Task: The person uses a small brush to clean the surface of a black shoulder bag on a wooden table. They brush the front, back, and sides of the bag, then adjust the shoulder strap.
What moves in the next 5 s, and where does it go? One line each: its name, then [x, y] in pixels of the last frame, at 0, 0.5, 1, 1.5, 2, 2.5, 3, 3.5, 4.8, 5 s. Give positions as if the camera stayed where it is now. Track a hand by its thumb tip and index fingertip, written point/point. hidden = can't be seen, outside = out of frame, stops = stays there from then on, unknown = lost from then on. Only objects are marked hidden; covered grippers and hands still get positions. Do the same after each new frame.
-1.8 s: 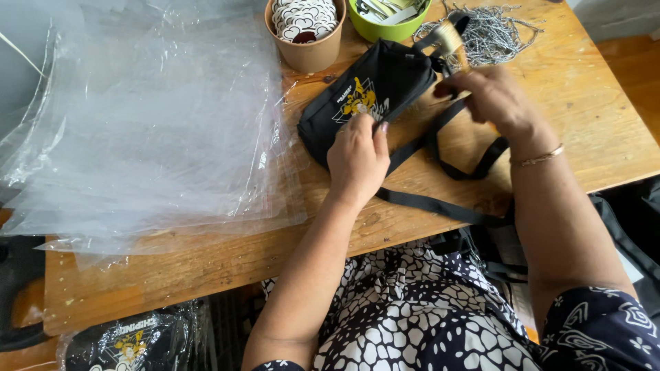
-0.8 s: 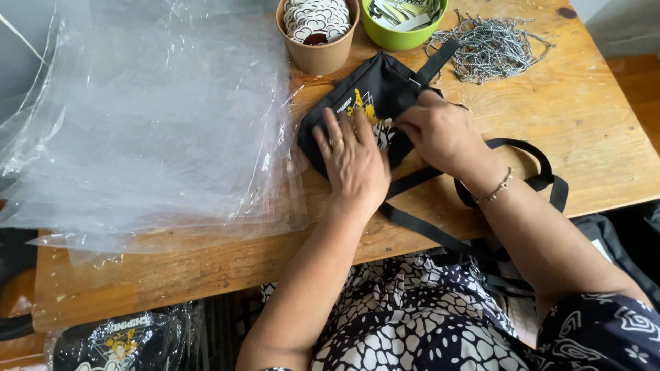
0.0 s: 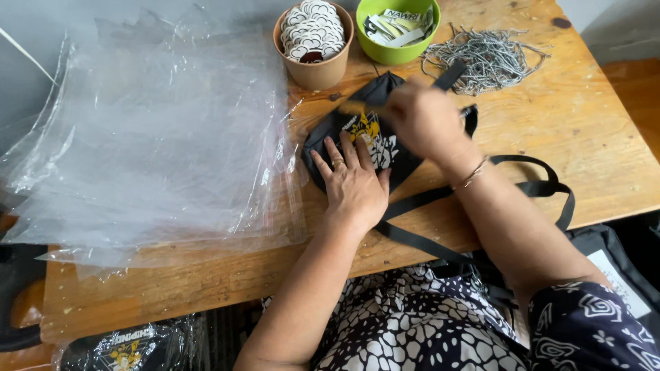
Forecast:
black shoulder bag with yellow and white print: [367, 136] [374, 136] [377, 147] [386, 161] [387, 165] [397, 170] [398, 171] [398, 175] [396, 178] [395, 180]
orange toothbrush: [388, 111] [382, 129] [408, 102] [442, 94] [417, 104] [390, 118] [390, 126] [399, 120] [449, 129] [475, 86]
left hand: [389, 172]/[357, 141] [394, 172]/[367, 138] [400, 178]/[366, 149] [389, 167]/[371, 174] [418, 169]/[397, 134] [424, 170]/[377, 140] [403, 164]/[373, 154] [407, 166]/[370, 146] [410, 169]/[386, 131] [410, 171]/[381, 133]
right hand: [385, 114]/[389, 112] [386, 127]/[390, 126] [409, 96]/[417, 98] [427, 90]/[436, 88] [417, 106]/[425, 103] [388, 122]/[394, 112] [398, 128]/[397, 122] [407, 120]/[406, 114] [459, 129]/[455, 129] [459, 89]/[462, 85]

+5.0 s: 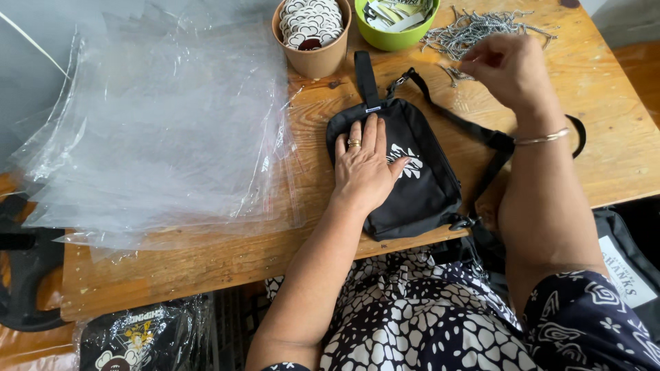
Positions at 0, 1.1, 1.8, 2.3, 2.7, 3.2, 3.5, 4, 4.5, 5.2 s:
black shoulder bag with yellow and white print: [394, 167] [394, 168] [386, 154] [382, 154] [382, 154] [384, 155] [385, 154] stops
orange toothbrush: [474, 70] [429, 129] [435, 150] [447, 95] [447, 91] [418, 149] [401, 179] [421, 141] [455, 71] [429, 74]
left hand: [409, 157]/[380, 120] [409, 163]/[371, 112] [387, 139]/[372, 119] [379, 150]/[370, 120] [379, 149]/[370, 120] [378, 135]/[370, 121] [378, 128]/[372, 120] [377, 139]/[374, 121] [373, 116]/[362, 104] [439, 129]/[401, 122]
right hand: [458, 74]/[461, 69] [435, 128]/[432, 126] [437, 149]/[432, 140] [452, 97]/[454, 92] [452, 94]/[455, 89] [420, 150]/[413, 136] [403, 181]/[397, 176] [429, 141]/[427, 138] [456, 74]/[445, 68] [425, 103]/[442, 108]

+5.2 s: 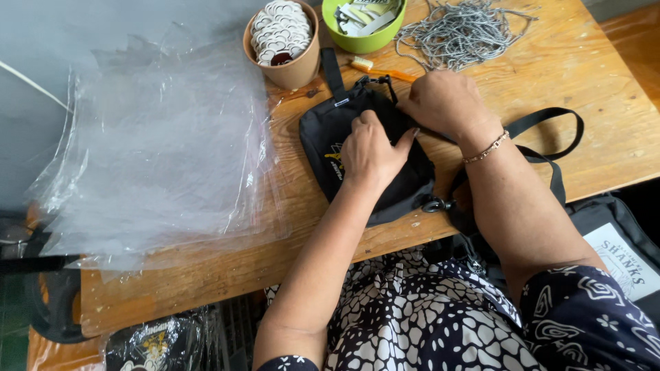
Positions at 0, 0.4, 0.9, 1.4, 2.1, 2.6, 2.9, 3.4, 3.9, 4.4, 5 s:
left hand: [414, 130]/[376, 126] [417, 147]/[393, 150] [386, 136]/[379, 146] [376, 135]/[370, 147] [373, 132]/[367, 149] [380, 135]/[370, 149] [381, 134]/[370, 147] [379, 128]/[370, 140] [363, 117]/[362, 128] [384, 131]/[374, 131] [393, 130]/[375, 135]
right hand: [400, 103]/[420, 106] [413, 134]/[424, 118] [424, 112]/[434, 102] [400, 139]/[406, 136] [388, 105]/[388, 101] [388, 146]/[388, 141] [385, 148]/[389, 154] [395, 144]/[389, 147] [373, 91]/[359, 107] [419, 154]/[404, 125] [439, 111]/[432, 107]

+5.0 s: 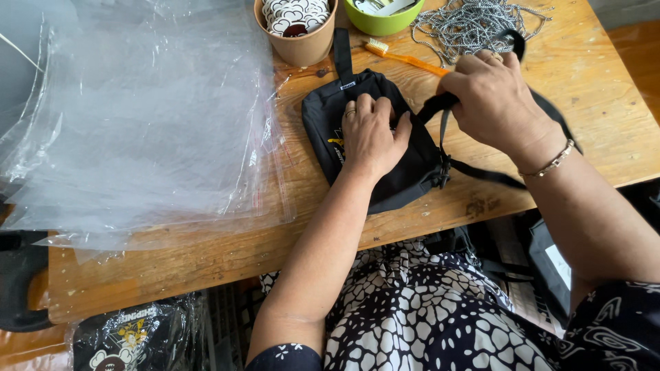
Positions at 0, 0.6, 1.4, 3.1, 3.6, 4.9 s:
left hand: [407, 116]/[387, 120] [430, 128]/[415, 85] [418, 106]/[402, 128] [433, 120]/[421, 113] [423, 115]/[416, 107] [422, 118]/[418, 98]
right hand: [456, 99]/[449, 94] [428, 88]/[423, 53] [489, 22]/[503, 11] [430, 50]/[434, 39] [435, 71]/[393, 40] [479, 41]/[498, 43]

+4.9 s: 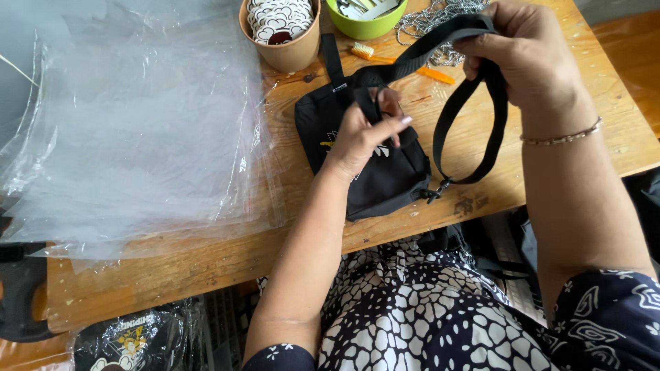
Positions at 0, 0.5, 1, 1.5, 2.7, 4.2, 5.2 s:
left hand: [406, 120]/[401, 100] [453, 158]/[439, 104] [417, 126]/[424, 148] [428, 138]/[421, 143] [392, 122]/[374, 102] [377, 100]/[352, 77] [385, 106]/[355, 76]
right hand: [457, 42]/[475, 44] outside/[410, 8] [371, 60]/[385, 58] [393, 115]/[387, 94] [449, 75]/[437, 65] [389, 116]/[391, 101] [399, 69]/[393, 111]

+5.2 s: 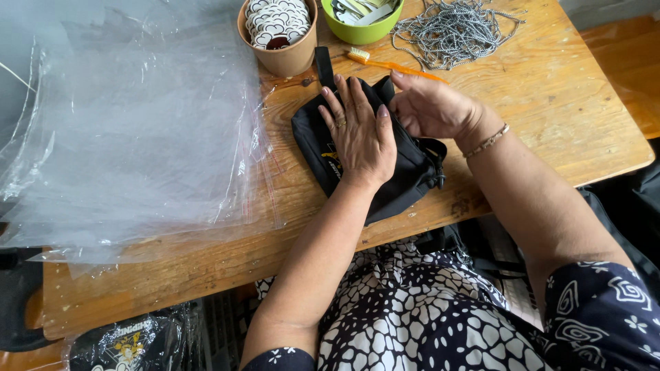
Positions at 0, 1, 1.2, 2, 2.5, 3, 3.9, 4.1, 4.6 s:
left hand: [382, 109]/[352, 81] [388, 112]/[350, 83] [389, 111]/[352, 82] [393, 110]/[361, 82] [397, 112]/[363, 82] [405, 115]/[367, 82] [393, 108]/[347, 81] stops
right hand: [395, 73]/[390, 114] [389, 68]/[385, 78] [389, 70]/[376, 83] [379, 91]/[386, 97] [388, 98]/[393, 104] [370, 89]/[372, 89] [363, 95]/[352, 81] [366, 106]/[352, 97] [364, 101]/[363, 107]

